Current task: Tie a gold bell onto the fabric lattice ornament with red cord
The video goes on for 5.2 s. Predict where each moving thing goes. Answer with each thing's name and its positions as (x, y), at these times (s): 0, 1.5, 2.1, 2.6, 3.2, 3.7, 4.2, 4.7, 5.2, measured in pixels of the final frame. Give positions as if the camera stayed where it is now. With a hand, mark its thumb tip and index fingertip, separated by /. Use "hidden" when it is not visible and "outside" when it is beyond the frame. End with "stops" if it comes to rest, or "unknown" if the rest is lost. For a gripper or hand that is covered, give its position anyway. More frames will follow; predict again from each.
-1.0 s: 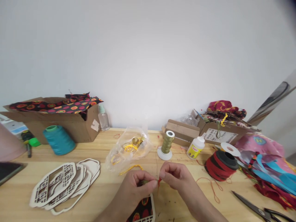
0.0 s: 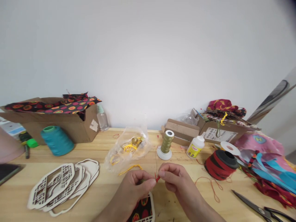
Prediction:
green tassel with red cord: (157, 179) (155, 176) (153, 175) (152, 174) (156, 177) (149, 185) (154, 184) (152, 184) (155, 178)
left hand: (157, 178)/(153, 186) (154, 170)/(152, 182) (150, 170)/(147, 186) (145, 164)/(154, 171) (156, 177)/(157, 185) (153, 174)/(150, 190) (157, 179)/(154, 190) (155, 176)/(151, 192) (157, 181)/(160, 184)
right hand: (158, 173)/(161, 178) (158, 171)/(160, 177) (159, 170)/(159, 175) (160, 169)/(161, 173) (159, 171)/(161, 178) (161, 165)/(157, 172) (156, 175)/(161, 181) (159, 173)/(159, 182) (160, 171)/(161, 180)

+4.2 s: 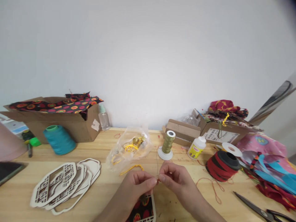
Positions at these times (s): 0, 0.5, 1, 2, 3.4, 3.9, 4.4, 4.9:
green tassel with red cord: (155, 184) (153, 184) (156, 178) (156, 177) (156, 182) stops
left hand: (158, 179)/(155, 190) (156, 176)/(153, 192) (159, 181)/(162, 184) (155, 176)/(157, 186) (157, 180)/(160, 187) (158, 183)/(158, 196) (157, 179)/(158, 195) (155, 178)/(159, 193)
right hand: (158, 174)/(162, 181) (161, 173)/(161, 182) (162, 171)/(163, 180) (161, 167)/(162, 177) (162, 178)/(158, 181) (158, 180)/(157, 187) (158, 178)/(157, 183) (160, 179)/(159, 186)

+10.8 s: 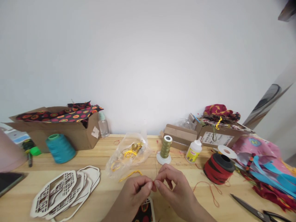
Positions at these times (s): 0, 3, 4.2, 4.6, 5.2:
green tassel with red cord: (154, 185) hidden hidden hidden (146, 184)
black scissors: (261, 215) (165, 174) (155, 190) (155, 190) (164, 180)
right hand: (156, 182)/(155, 190) (162, 191)/(156, 176) (151, 219)/(150, 190) (151, 218)/(151, 193) (157, 192)/(159, 183)

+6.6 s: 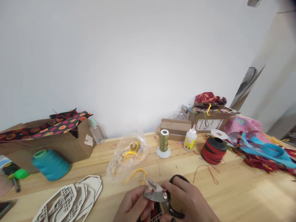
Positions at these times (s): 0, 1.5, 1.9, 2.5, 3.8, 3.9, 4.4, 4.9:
green tassel with red cord: hidden (153, 188) (155, 200) (153, 200) (186, 210) stops
black scissors: (166, 196) (199, 172) (208, 174) (208, 174) (206, 176) (206, 173) (270, 192) (283, 195)
right hand: (163, 218)/(158, 189) (204, 179)/(195, 167) (154, 215)/(148, 200) (155, 209)/(149, 211) (208, 184)/(205, 173) (209, 181)/(206, 168) (268, 197)/(268, 188) (241, 183)/(241, 179)

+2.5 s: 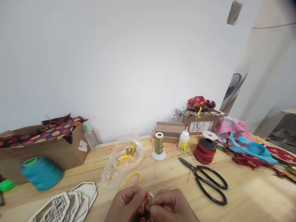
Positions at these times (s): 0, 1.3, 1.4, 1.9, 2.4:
green tassel with red cord: (148, 202) (180, 210) stops
black scissors: (199, 173) (198, 175) (198, 173) (254, 186) (264, 188)
right hand: (150, 210)/(145, 213) (200, 183)/(198, 173) (201, 181)/(199, 168) (252, 191)/(252, 183) (229, 180)/(230, 176)

